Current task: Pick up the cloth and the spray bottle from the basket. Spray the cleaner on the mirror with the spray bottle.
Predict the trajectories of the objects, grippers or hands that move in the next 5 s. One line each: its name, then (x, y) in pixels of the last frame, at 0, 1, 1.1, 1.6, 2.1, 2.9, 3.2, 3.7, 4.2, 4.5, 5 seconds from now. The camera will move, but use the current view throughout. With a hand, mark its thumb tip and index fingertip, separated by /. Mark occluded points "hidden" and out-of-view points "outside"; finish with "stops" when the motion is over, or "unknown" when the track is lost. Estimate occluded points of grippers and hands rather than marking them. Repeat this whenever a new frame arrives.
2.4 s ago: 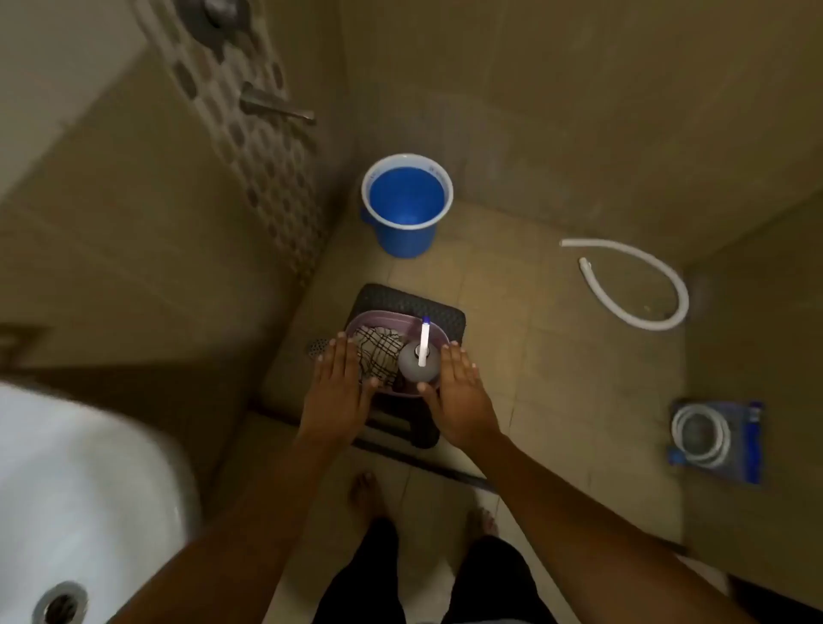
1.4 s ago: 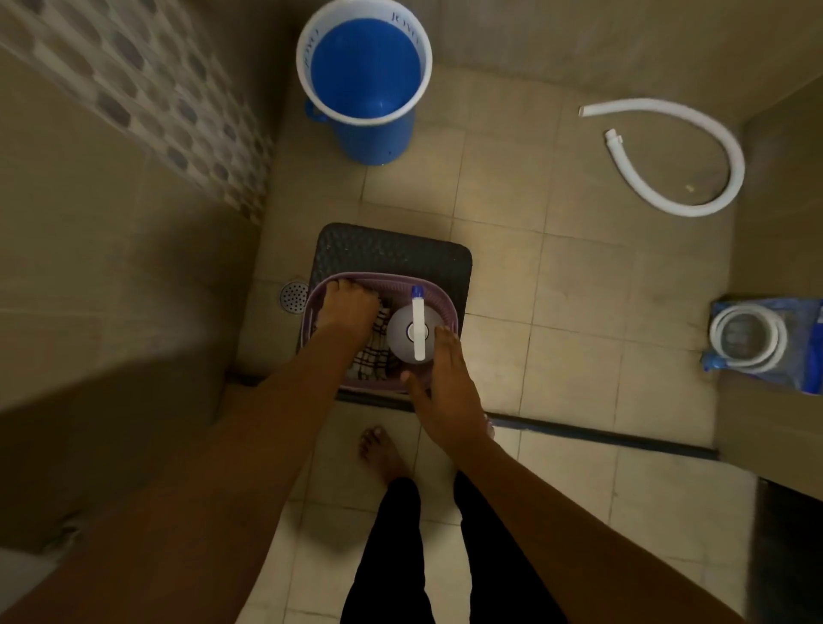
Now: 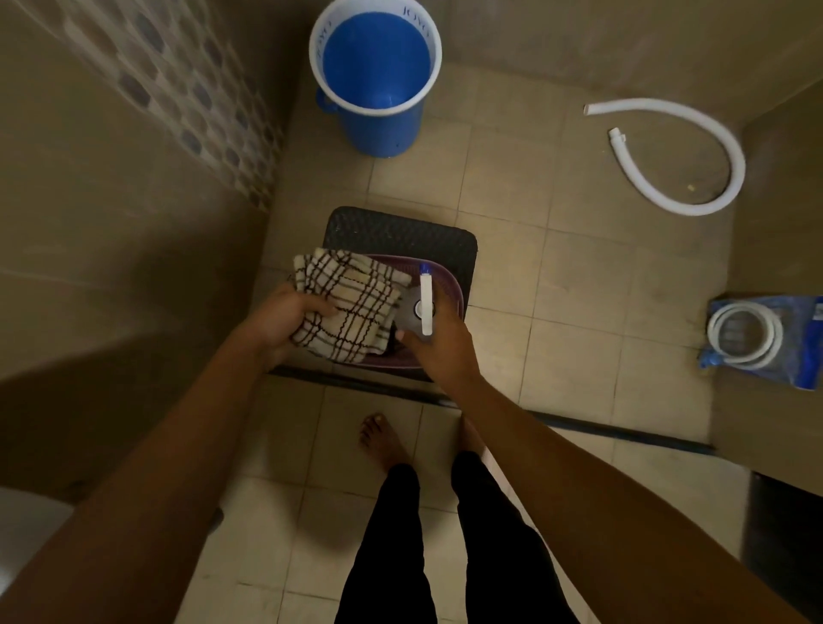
beige checkered cloth: (347, 305) (282, 293) (263, 287) (179, 290) outside hidden hidden hidden hidden hidden hidden
white spray bottle with blue nozzle: (420, 309) (419, 303) (419, 290) (401, 267) (253, 379) hidden hidden hidden hidden hidden hidden
left hand: (334, 316)/(346, 290) (276, 309)/(283, 270) (258, 304)/(268, 262) (181, 312)/(178, 257) unknown
right hand: (394, 333)/(424, 291) (388, 253)/(405, 267) (384, 241)/(404, 250) (287, 133)/(333, 81) unknown

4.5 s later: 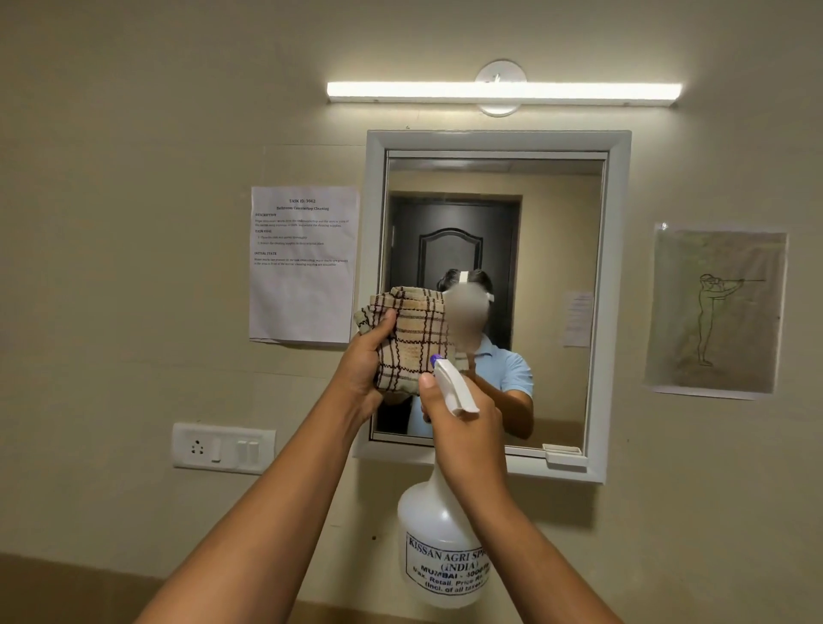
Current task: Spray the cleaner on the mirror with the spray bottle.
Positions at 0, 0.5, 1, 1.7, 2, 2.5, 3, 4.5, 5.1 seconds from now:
beige checkered cloth: (409, 340) (401, 344) (387, 347) (335, 352) (337, 349) (374, 347) (384, 355) (366, 384) (340, 390)
white spray bottle with blue nozzle: (446, 494) (454, 508) (460, 477) (429, 291) (446, 296) (557, 293) (603, 334) (569, 448) (511, 493)
left hand: (395, 316)/(415, 319) (383, 317)/(404, 318) (366, 323)/(389, 323) (312, 325)/(337, 324) (310, 322)/(336, 322) (353, 322)/(380, 319) (365, 329)/(390, 327) (341, 355)/(376, 354) (317, 360)/(350, 360)
right hand: (427, 371)/(424, 387) (435, 386)/(433, 405) (446, 357)/(441, 377) (413, 185)/(418, 211) (429, 196)/(432, 222) (550, 190)/(548, 224) (609, 230)/(602, 258) (565, 333)/(561, 354) (500, 369)/(501, 383)

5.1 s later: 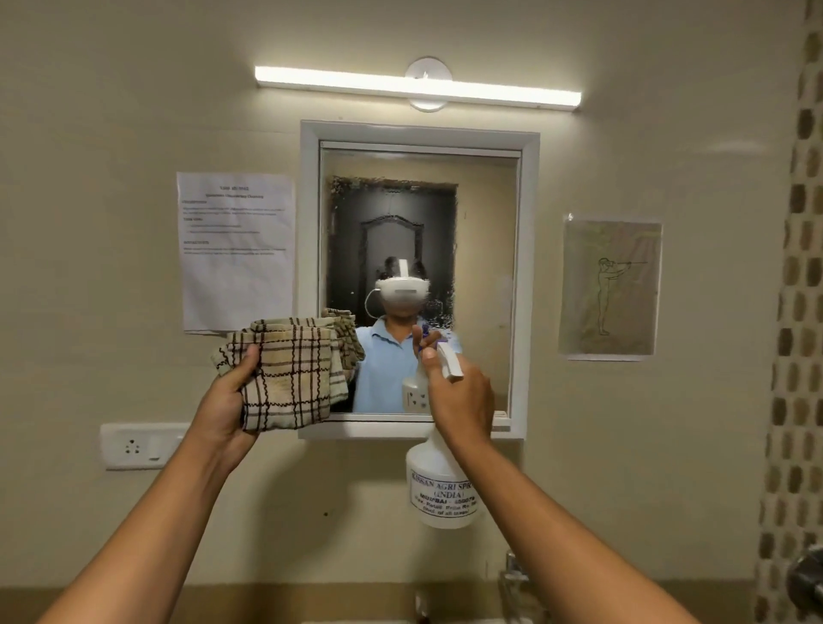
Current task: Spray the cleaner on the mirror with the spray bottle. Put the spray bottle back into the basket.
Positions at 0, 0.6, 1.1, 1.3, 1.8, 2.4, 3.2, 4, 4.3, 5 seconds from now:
beige checkered cloth: (285, 373) (228, 396) (329, 397) (344, 401) (290, 410) (286, 406) (511, 473) outside outside outside
white spray bottle with blue nozzle: (444, 450) (373, 497) (508, 502) (519, 520) (409, 526) (376, 445) (632, 592) outside outside outside
left hand: (261, 346)/(294, 344) (203, 368)/(240, 364) (305, 374)/(335, 369) (322, 379)/(349, 374) (266, 386)/(298, 382) (265, 382)/(294, 379) (485, 449)/(516, 447) outside outside outside
right hand: (432, 345)/(434, 358) (354, 390)/(361, 411) (503, 400)/(504, 419) (510, 414)/(511, 435) (391, 418)/(397, 442) (354, 346)/(360, 362) (624, 472)/(624, 505) outside outside outside

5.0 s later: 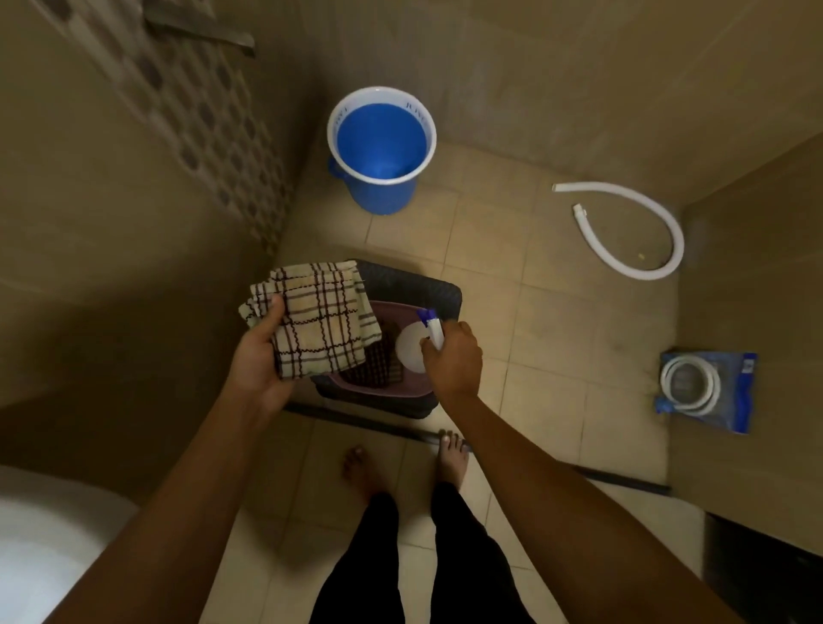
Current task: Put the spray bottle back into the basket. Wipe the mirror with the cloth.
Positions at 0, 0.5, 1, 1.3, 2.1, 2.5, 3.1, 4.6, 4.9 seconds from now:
beige checkered cloth: (315, 318) (320, 322) (326, 317) (332, 310) outside hidden hidden hidden hidden
left hand: (283, 300)/(315, 290) (290, 302)/(321, 296) (292, 295)/(323, 288) (286, 284)/(333, 276) unknown
right hand: (424, 338)/(438, 327) (420, 335)/(440, 327) (412, 314)/(436, 304) (385, 240)/(336, 263) unknown

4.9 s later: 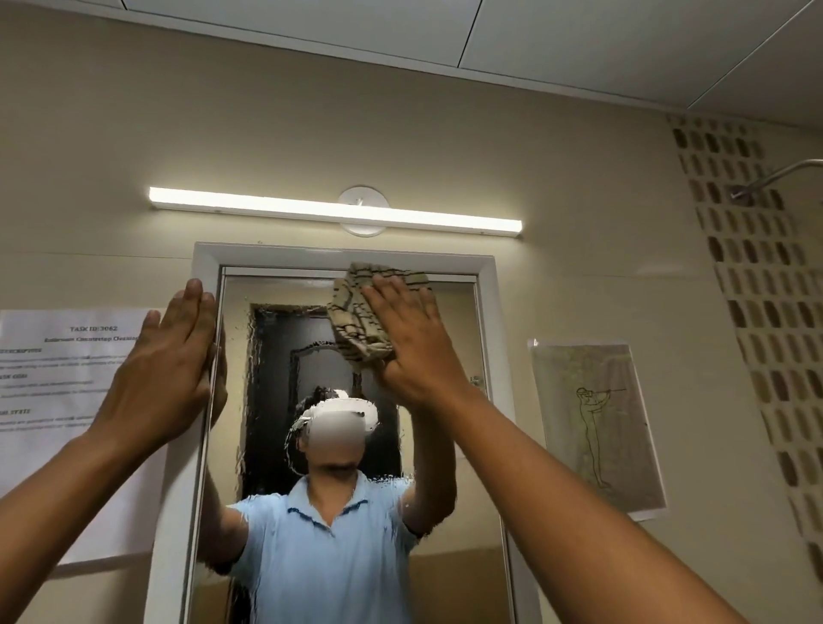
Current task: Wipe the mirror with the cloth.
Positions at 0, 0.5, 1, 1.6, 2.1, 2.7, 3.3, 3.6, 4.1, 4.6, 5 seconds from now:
beige checkered cloth: (378, 314) (418, 313) (266, 309) (296, 356) (439, 344) (407, 336) (248, 363) (258, 422) (397, 387) (450, 431) (376, 419)
left hand: (204, 358)/(203, 294) (211, 366)/(208, 291) (213, 366)/(207, 304) (200, 417)/(195, 345) (206, 427)/(199, 349) (201, 440)/(201, 358) (202, 430)/(197, 366) (196, 456)/(191, 388) (187, 474)/(193, 391) (185, 482)/(190, 397) (181, 500)/(188, 410)
right hand: (357, 345)/(370, 283) (388, 341)/(416, 281) (239, 354)/(248, 276) (308, 396)/(282, 330) (416, 377)/(435, 317) (349, 367)/(406, 305) (214, 404)/(228, 334) (229, 467)/(237, 393) (372, 425)/(385, 361) (418, 463)/(449, 403) (328, 459)/(365, 392)

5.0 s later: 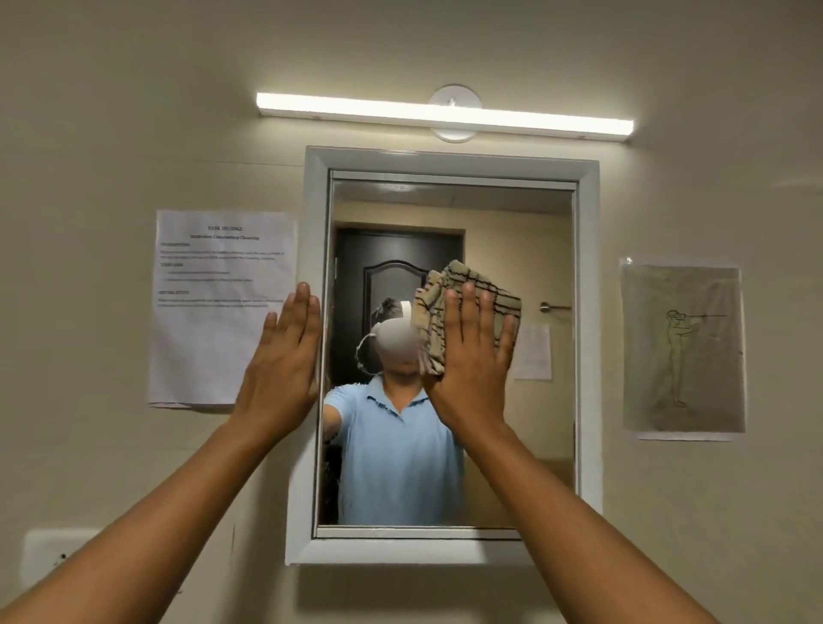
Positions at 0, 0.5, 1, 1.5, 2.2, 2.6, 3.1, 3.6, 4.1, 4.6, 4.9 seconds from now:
beige checkered cloth: (465, 318) (358, 296) (374, 385) (514, 350) (487, 398) (360, 378) (357, 458) (465, 409) (541, 441) (474, 466) (475, 472)
left hand: (307, 367)/(310, 296) (313, 361)/(313, 307) (302, 389)/(303, 328) (309, 395)/(308, 329) (309, 416)/(306, 349) (315, 414)/(309, 357) (317, 425)/(303, 367) (317, 447)/(308, 388) (309, 465)/(307, 401) stops
right hand: (422, 347)/(457, 293) (325, 334)/(347, 276) (358, 419)/(361, 360) (496, 381)/(507, 326) (455, 427)/(482, 373) (320, 414)/(352, 353) (339, 490)/(342, 428) (446, 443)/(456, 383) (503, 473)/(545, 419) (434, 496)/(475, 440) (446, 504)/(469, 443)

